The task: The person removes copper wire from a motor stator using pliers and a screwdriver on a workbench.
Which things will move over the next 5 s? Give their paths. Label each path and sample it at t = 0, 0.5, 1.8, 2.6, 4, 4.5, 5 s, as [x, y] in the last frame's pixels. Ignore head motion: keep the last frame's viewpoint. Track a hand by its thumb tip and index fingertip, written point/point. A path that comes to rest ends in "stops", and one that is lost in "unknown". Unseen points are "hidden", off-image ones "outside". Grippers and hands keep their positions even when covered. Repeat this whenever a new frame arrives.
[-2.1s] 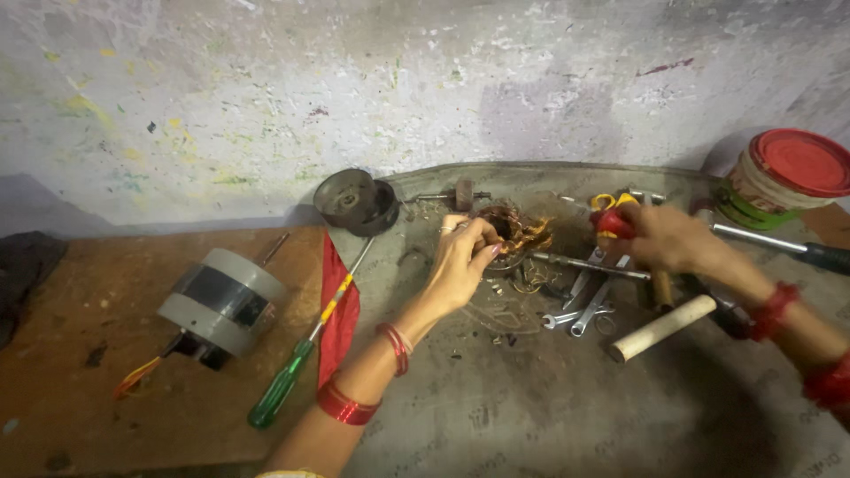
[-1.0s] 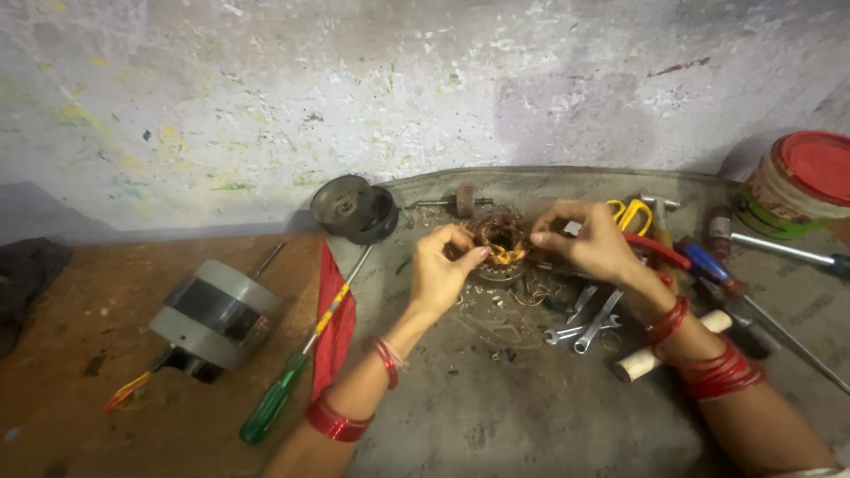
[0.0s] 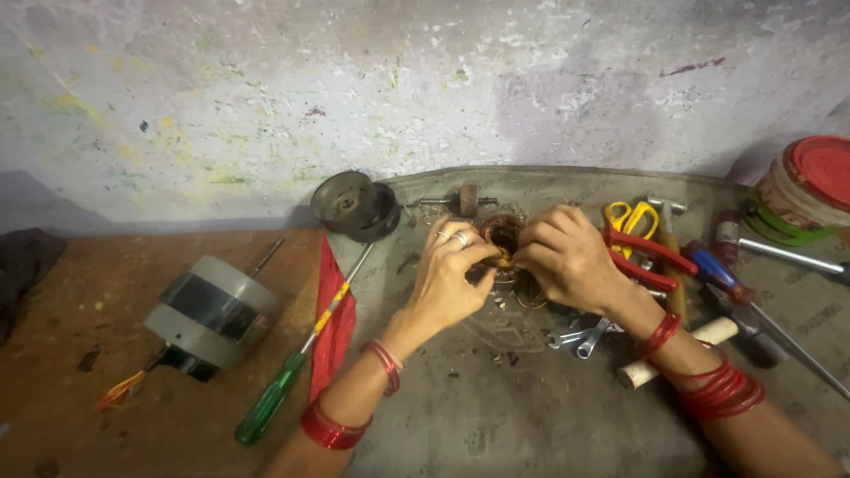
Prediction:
red-handled pliers: [630, 255] [630, 255] [603, 245] [576, 310] [555, 314] stops
left hand: [493, 269]/[495, 253] [495, 260]/[494, 254] [513, 265]/[500, 249] [499, 265]/[495, 253] stops
right hand: [522, 262]/[521, 255] [521, 261]/[515, 248] [613, 263]/[640, 246] [567, 302]/[588, 319] [536, 326]/[551, 335] [538, 309]/[537, 331] [539, 308]/[540, 339]

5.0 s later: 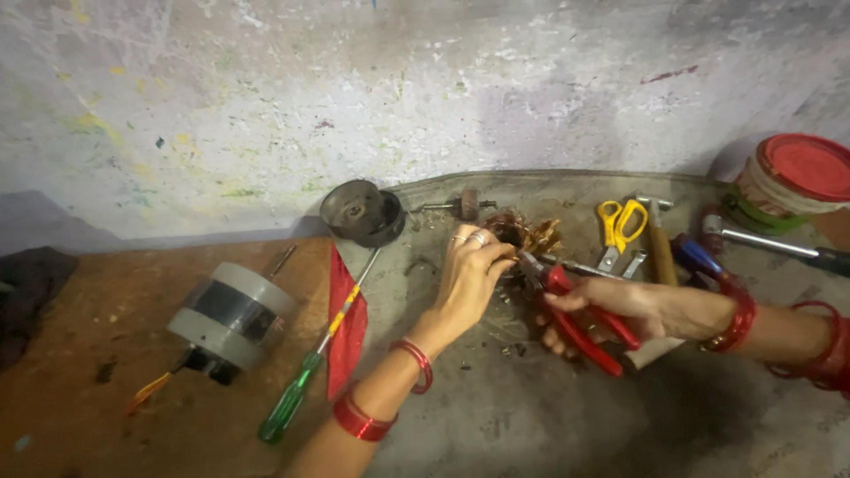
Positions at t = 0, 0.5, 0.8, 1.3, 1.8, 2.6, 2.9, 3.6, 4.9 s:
red-handled pliers: [568, 303] [582, 304] [574, 304] [568, 303] [563, 307] [589, 300] [584, 305] [578, 299] [586, 224]
right hand: [549, 297]/[552, 327] [560, 301]/[567, 326] [553, 304]/[553, 329] [544, 303]/[554, 326] [539, 329]/[560, 328] [564, 296]/[577, 318] [562, 304]/[579, 329] [550, 296]/[559, 319] [571, 240]/[586, 194]

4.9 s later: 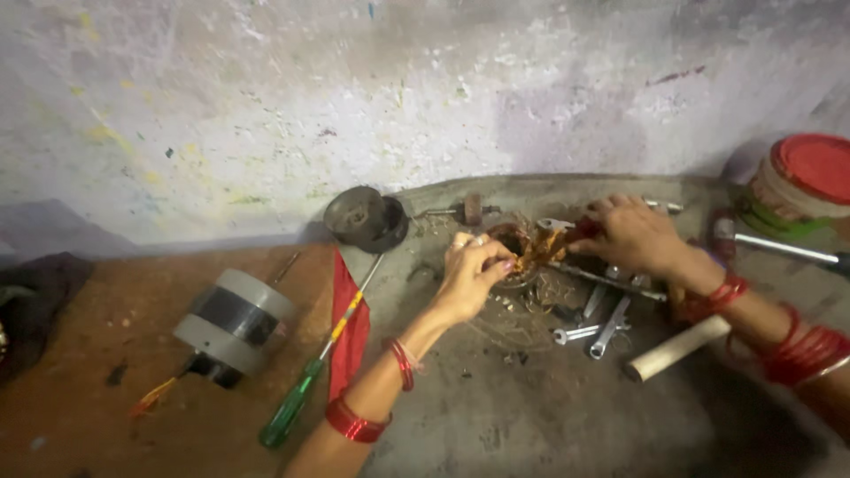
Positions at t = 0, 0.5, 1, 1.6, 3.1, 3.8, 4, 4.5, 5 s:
red-handled pliers: [587, 231] [611, 235] stops
left hand: [512, 266]/[509, 261] [505, 261]/[504, 252] [481, 264]/[491, 252] [506, 274]/[508, 245] [504, 263]/[503, 261] [510, 263]/[506, 260] [506, 262]/[502, 264] [510, 279]/[508, 269] [509, 266]/[505, 260]
right hand: [573, 247]/[588, 200] [531, 274]/[522, 255] [537, 250]/[529, 248] [527, 260]/[529, 251] [525, 266]/[521, 252] [537, 278]/[529, 271] [535, 278]/[529, 269] [522, 267]/[523, 257] [526, 250]/[520, 240]

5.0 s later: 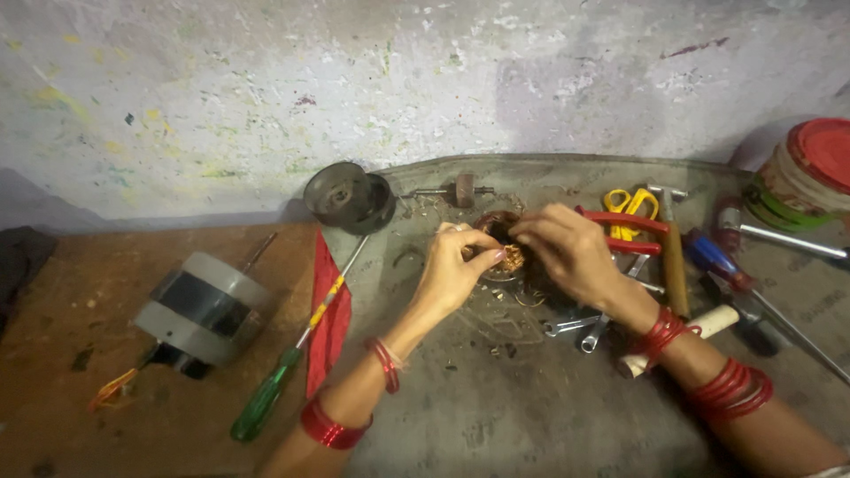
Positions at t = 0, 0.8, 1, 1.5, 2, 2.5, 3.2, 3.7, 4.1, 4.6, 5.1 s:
red-handled pliers: [614, 230] [614, 230] [614, 230] [614, 230] [614, 230] [601, 228] [613, 272] [575, 316] [577, 313] [575, 310] [567, 324]
left hand: [503, 255]/[498, 248] [476, 249]/[488, 229] [457, 243]/[474, 216] [501, 288]/[492, 251] [490, 242]/[487, 236] [503, 263]/[511, 254] [507, 268]/[504, 252] [505, 267]/[500, 257] [504, 266]/[501, 256] [506, 264]/[503, 252] [504, 266]/[504, 260]
right hand: [521, 238]/[515, 227] [538, 220]/[533, 209] [553, 213]/[542, 203] [523, 275]/[522, 242] [564, 209]/[558, 192] [613, 261]/[604, 208] [600, 265]/[596, 255] [562, 298]/[585, 323] [566, 299]/[587, 321] [562, 320]/[581, 337] [561, 307]/[561, 336]

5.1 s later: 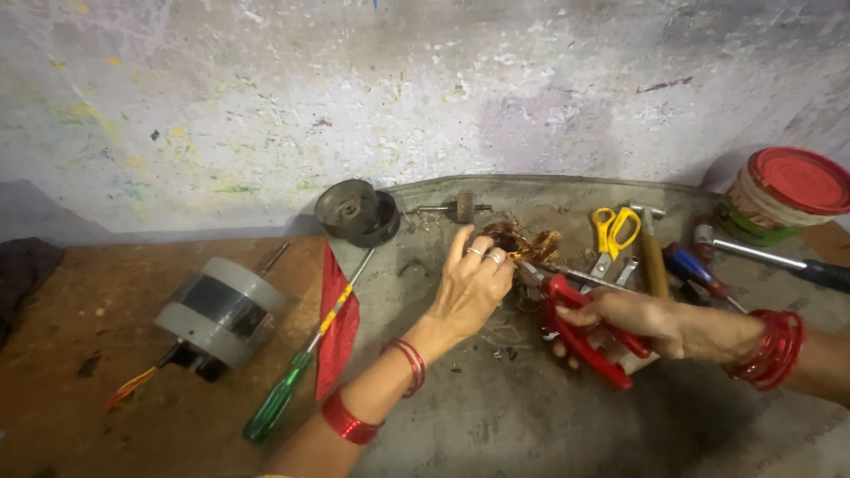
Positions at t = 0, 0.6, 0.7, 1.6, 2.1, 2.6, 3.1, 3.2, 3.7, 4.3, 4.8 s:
right hand: [558, 307]/[559, 334] [557, 329]/[578, 349] [553, 338]/[572, 343] [540, 332]/[571, 339] [565, 322]/[581, 335] [563, 315]/[574, 334] [560, 319]/[572, 330] [557, 317]/[576, 331] [559, 320]/[576, 335] [552, 320]/[572, 343] [548, 343]/[578, 345]

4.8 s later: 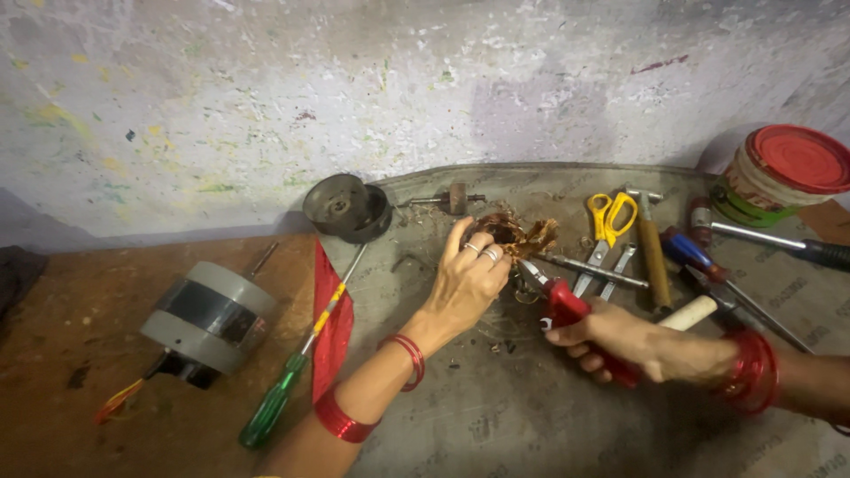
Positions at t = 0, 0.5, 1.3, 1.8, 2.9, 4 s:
red-handled pliers: [574, 312] [637, 238] stops
left hand: [506, 268]/[505, 259] [517, 273]/[502, 260] [496, 250]/[492, 247] [488, 250]/[494, 238] [501, 246]/[494, 244] [504, 241]/[505, 234]
right hand: [549, 336]/[579, 338] [612, 246]/[617, 250] [530, 250]/[530, 234] [543, 238]/[544, 230] [527, 256]/[528, 245] [527, 261]/[526, 245]

